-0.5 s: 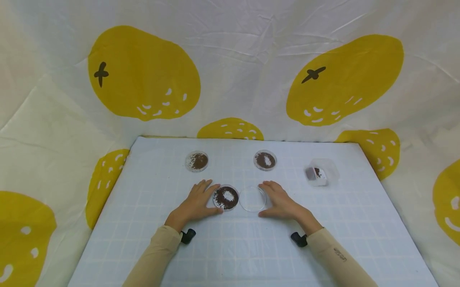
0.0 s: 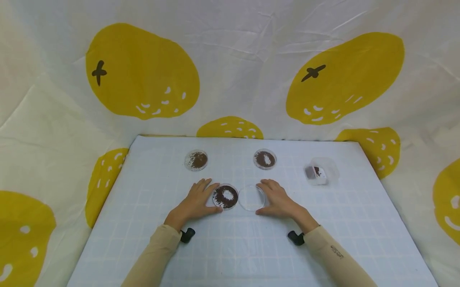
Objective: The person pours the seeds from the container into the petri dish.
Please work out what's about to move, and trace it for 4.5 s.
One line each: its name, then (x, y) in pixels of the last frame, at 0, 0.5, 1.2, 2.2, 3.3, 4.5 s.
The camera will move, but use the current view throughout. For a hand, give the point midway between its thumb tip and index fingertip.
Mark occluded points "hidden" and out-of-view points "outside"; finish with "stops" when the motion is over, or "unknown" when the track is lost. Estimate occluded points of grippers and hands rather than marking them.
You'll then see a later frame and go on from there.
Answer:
clear round petri dish lid: (252, 198) (252, 197) (253, 196) (233, 193) (225, 195) (223, 197)
right hand: (257, 200) (256, 198) (251, 195) (234, 191) (222, 196) (218, 200)

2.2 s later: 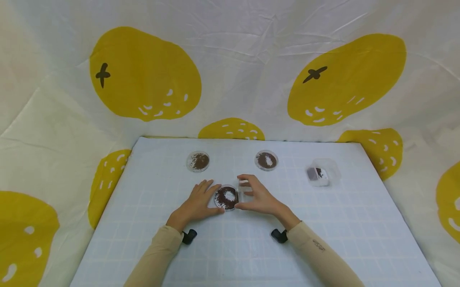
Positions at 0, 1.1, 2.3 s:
clear round petri dish lid: (234, 194) (227, 196) (225, 198)
right hand: (236, 192) (224, 197) (220, 201)

